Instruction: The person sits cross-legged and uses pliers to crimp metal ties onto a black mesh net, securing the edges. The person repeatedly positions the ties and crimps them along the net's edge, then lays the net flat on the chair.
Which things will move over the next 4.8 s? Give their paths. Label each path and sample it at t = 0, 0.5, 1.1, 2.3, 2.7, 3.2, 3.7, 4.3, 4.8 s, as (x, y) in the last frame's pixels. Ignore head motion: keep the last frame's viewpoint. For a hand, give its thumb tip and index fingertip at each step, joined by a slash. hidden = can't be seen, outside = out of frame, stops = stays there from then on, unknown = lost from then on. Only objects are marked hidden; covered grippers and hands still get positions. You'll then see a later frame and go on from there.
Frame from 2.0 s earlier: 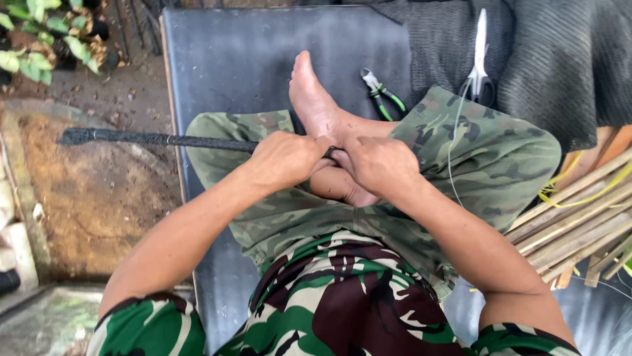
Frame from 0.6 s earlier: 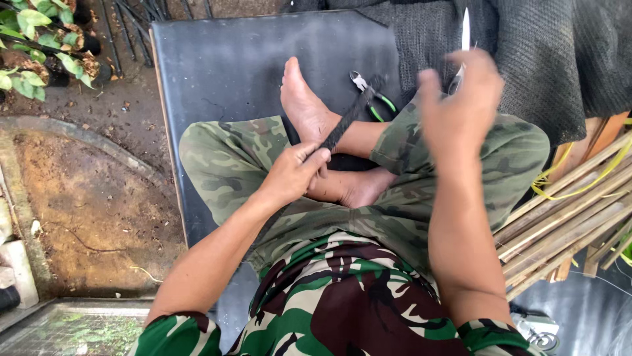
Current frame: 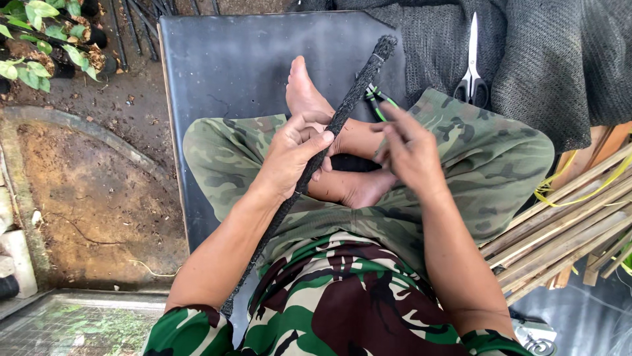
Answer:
black mesh-wrapped stick: (310, 170) (316, 168) (321, 167) (316, 168) (307, 168) (307, 168) (305, 169) (296, 165) (293, 157)
green and black pliers: (377, 99) (377, 99) (377, 99) (377, 99) (377, 99) (377, 99) (377, 99) (374, 95) (396, 80)
long thin metal wire: hidden hidden hidden hidden (382, 156) (382, 156) (382, 159) (370, 150) (389, 183)
left hand: (327, 134)/(331, 130) (332, 139)/(333, 124) (337, 146)/(341, 128) (333, 135)/(336, 133) (325, 132)/(330, 133) (325, 131)/(330, 134) (324, 133)/(327, 137) (317, 134)/(316, 140) (311, 128)/(311, 131)
right hand: (388, 129)/(387, 105) (356, 143)/(344, 125) (355, 136)/(343, 134) (344, 138)/(345, 137) (349, 140)/(346, 133) (351, 139)/(347, 135) (348, 142)/(343, 136) (372, 115)/(395, 90) (393, 101)/(382, 90)

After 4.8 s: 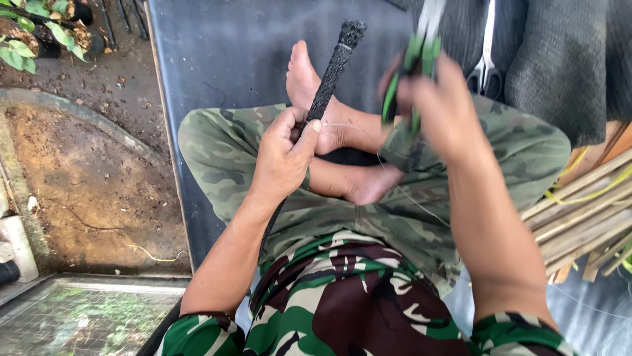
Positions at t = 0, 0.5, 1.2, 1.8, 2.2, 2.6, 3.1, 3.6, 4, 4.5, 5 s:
green and black pliers: (413, 74) (345, 164) (342, 160) (345, 157) (346, 156) (351, 145) (353, 138) (349, 135) (350, 134) (352, 135) (357, 126)
long thin metal wire: (400, 186) (422, 200) (426, 206) (426, 207) (427, 210) (428, 212) (479, 182) stops
left hand: (318, 124)/(317, 126) (321, 119)/(317, 118) (325, 118)/(318, 117) (327, 118)/(320, 115) (329, 116)/(323, 114) (318, 109)/(317, 115) (318, 111)/(320, 120) (321, 113)/(325, 120) stops
right hand: (408, 97)/(396, 84) (338, 184)/(338, 169) (337, 178)/(336, 165) (338, 173)/(335, 163) (339, 172)/(329, 166) (349, 162)/(342, 160) (349, 153)/(357, 121) (347, 154)/(359, 116) (348, 152)/(361, 115) (350, 150)/(363, 117) (358, 142)/(367, 101)

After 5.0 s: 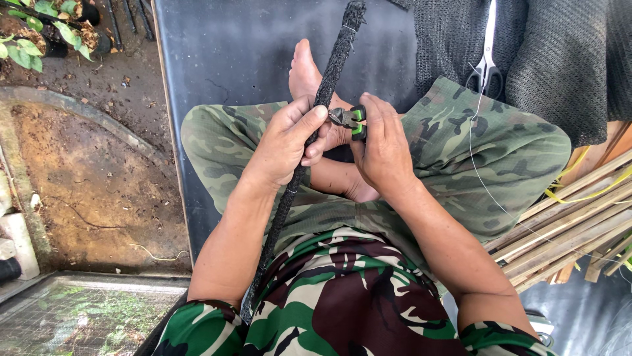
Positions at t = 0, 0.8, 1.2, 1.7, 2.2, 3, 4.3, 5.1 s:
black mesh-wrapped stick: (304, 156) (303, 156) (294, 148) (279, 123) (272, 87) (154, 174) (270, 152) (286, 164)
green and black pliers: (357, 122) (354, 126) (340, 141) (327, 160) (314, 164) (275, 115) (325, 143) (342, 122)
left hand: (321, 107)/(324, 119) (322, 107)/(324, 118) (316, 107)/(314, 113) (286, 141)/(287, 119) (278, 145)/(274, 129) (238, 98)/(225, 87) (280, 107)/(286, 113) (297, 119)/(313, 124)
right hand: (357, 139)/(366, 97) (353, 140)/(360, 110) (338, 150)/(338, 142) (330, 170)/(320, 171) (314, 176)/(315, 162) (280, 131)/(293, 120) (323, 154)/(316, 149) (343, 124)/(349, 87)

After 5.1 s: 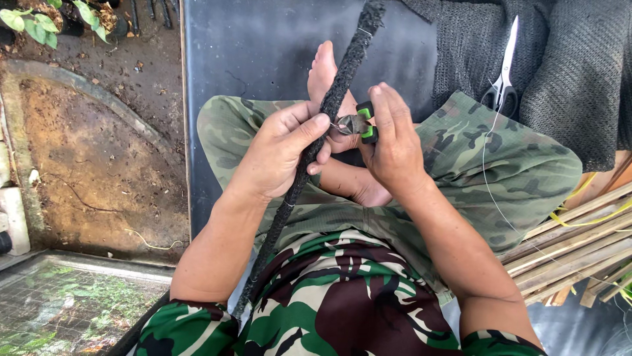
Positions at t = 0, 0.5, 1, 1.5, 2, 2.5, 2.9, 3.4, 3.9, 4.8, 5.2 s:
black mesh-wrapped stick: (307, 161) (311, 167) (307, 159) (295, 153) (309, 161) (312, 162) (311, 160) (308, 162) (282, 117) (266, 46) (143, 73)
green and black pliers: (364, 124) (369, 130) (359, 142) (368, 179) (363, 146) (362, 141) (358, 143) (355, 149) (337, 150) (326, 143) (308, 130)
left hand: (323, 117)/(337, 123) (329, 128)/(342, 135) (324, 117)/(328, 120) (331, 140)/(333, 135) (325, 123)/(336, 126) (325, 118)/(335, 120) (323, 117)/(334, 121) (321, 116)/(332, 118) (306, 121)/(305, 99) (282, 120)/(270, 80) (271, 110)/(261, 96)
right hand: (364, 125)/(377, 88) (351, 134)/(379, 89) (354, 151)/(355, 125) (371, 185)/(350, 183) (360, 159)/(369, 120) (360, 149)/(373, 111) (354, 151)/(366, 114) (350, 156)/(351, 130) (339, 163)/(328, 146) (326, 155)/(322, 127) (312, 147)/(315, 115)

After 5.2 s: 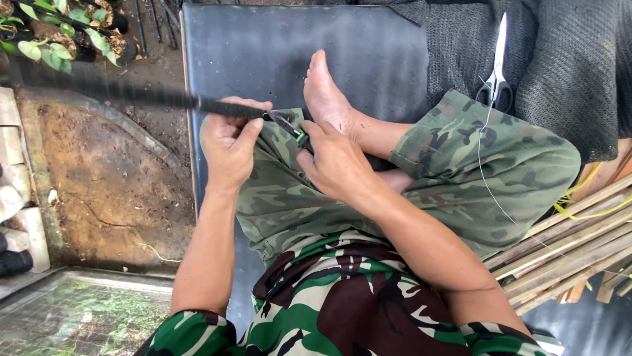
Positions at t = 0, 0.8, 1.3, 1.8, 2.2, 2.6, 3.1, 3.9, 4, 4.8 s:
black mesh-wrapped stick: (138, 94) (257, 158) (289, 163) (299, 160) (304, 163) (303, 167) (303, 167) (291, 162) (285, 155) (301, 164)
green and black pliers: (299, 137) (336, 138) (341, 141) (343, 146) (346, 142) (348, 142) (348, 142) (334, 155) (330, 158) (344, 147)
left hand: (262, 120)/(252, 108) (303, 122)/(302, 137) (309, 119)/(312, 122) (310, 127)/(315, 122) (309, 129)/(319, 128) (310, 130)/(321, 130) (311, 129)/(320, 132) (310, 129)/(307, 123) (308, 131)/(302, 122) (309, 129)/(315, 128)
right hand: (303, 153)/(305, 122) (342, 155)/(341, 116) (338, 152)/(341, 123) (338, 157)/(344, 122) (346, 150)/(353, 112) (348, 151)/(354, 112) (349, 150)/(356, 111) (328, 163)/(326, 142) (328, 168)/(320, 158) (342, 156)/(353, 118)

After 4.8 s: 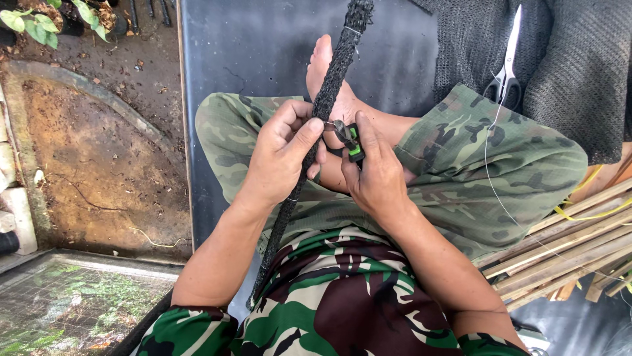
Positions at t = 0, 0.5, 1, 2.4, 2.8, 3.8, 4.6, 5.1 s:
green and black pliers: (353, 142) (349, 145) (346, 153) (343, 153) (348, 163) (383, 147) (355, 130) (359, 136)
left hand: (318, 121)/(324, 121) (319, 122)/(323, 119) (325, 127)/(322, 122) (325, 129)/(327, 124) (329, 134)/(320, 132) (323, 117)/(332, 104) (324, 117)/(335, 106) (325, 120)/(335, 114)
right hand: (349, 152)/(364, 112) (344, 152)/(357, 117) (336, 163)/(328, 148) (335, 164)/(337, 137) (344, 177)/(330, 169) (366, 167)/(388, 133) (358, 155)/(372, 123) (357, 155)/(368, 124)

